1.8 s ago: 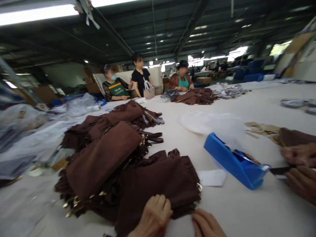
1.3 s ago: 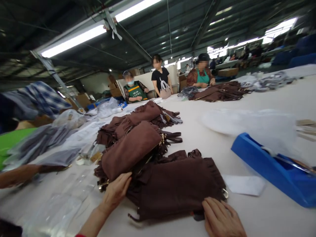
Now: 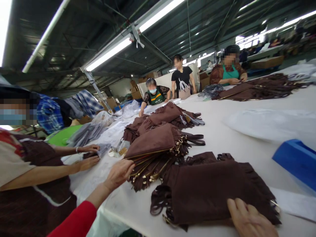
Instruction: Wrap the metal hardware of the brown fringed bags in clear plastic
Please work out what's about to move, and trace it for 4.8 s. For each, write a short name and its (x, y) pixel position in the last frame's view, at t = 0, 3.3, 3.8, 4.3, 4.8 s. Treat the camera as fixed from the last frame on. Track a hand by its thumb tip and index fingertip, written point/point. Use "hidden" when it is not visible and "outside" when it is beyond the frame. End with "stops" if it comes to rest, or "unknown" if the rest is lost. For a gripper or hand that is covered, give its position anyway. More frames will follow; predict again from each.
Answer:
left hand: (136, 167)/(136, 166) (217, 217)/(220, 198) outside outside unknown
right hand: (244, 211)/(232, 209) outside outside unknown

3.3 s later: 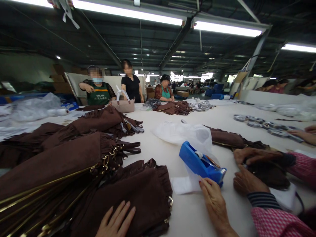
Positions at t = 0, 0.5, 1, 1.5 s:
long clear plastic sleeve: (197, 172) (193, 189) (200, 217) outside
left hand: (136, 230)/(140, 207) (202, 206)/(201, 186) (205, 210)/(202, 185) outside
right hand: (201, 185)/(199, 177) (206, 204)/(200, 199) unknown

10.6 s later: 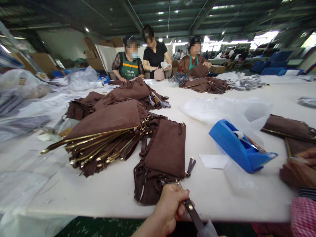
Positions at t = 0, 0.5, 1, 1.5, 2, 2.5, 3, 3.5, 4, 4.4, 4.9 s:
long clear plastic sleeve: hidden hidden hidden (203, 221) (196, 220) (201, 214) (198, 215) (194, 217) (193, 216) (185, 215) (186, 214)
left hand: (190, 188)/(184, 196) (185, 178)/(180, 186) (186, 182)/(184, 191) (185, 179)/(182, 184) (186, 182)/(182, 188) (182, 174)/(183, 186) (182, 174)/(180, 185) (184, 175)/(188, 191) (192, 185)/(184, 182) (191, 191)/(192, 188) (189, 194)/(189, 189)

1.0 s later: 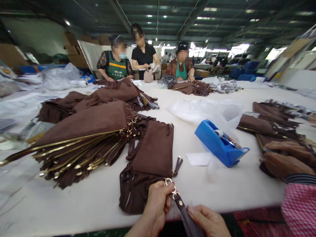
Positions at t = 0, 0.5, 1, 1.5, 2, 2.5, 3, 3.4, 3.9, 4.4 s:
long clear plastic sleeve: hidden (189, 218) (182, 218) (186, 211) (184, 213) (181, 215) (180, 215) (172, 214) (173, 213) (175, 198)
left hand: (173, 181)/(171, 190) (172, 178)/(169, 184) (173, 181)/(169, 188) (169, 174)/(171, 185) (170, 174)/(167, 185) (171, 175)/(175, 191) (179, 184)/(172, 182) (178, 190)/(179, 187) (176, 193)/(176, 189) (178, 193)/(177, 192)

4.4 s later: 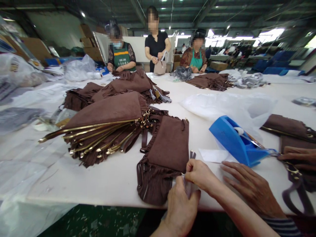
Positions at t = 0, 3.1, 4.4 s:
right hand: (190, 176)/(188, 174) (261, 168)/(259, 174) (188, 181)/(190, 185)

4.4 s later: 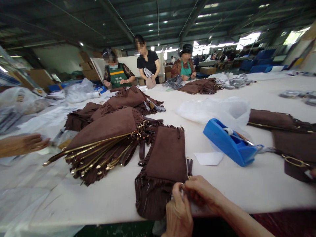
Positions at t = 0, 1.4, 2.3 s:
long clear plastic sleeve: (182, 194) (187, 214) (189, 205)
left hand: (187, 194)/(179, 183) (185, 192)/(186, 193) (187, 191)/(190, 190)
right hand: (185, 187)/(187, 191) (184, 189)/(188, 188) (183, 194)/(185, 198)

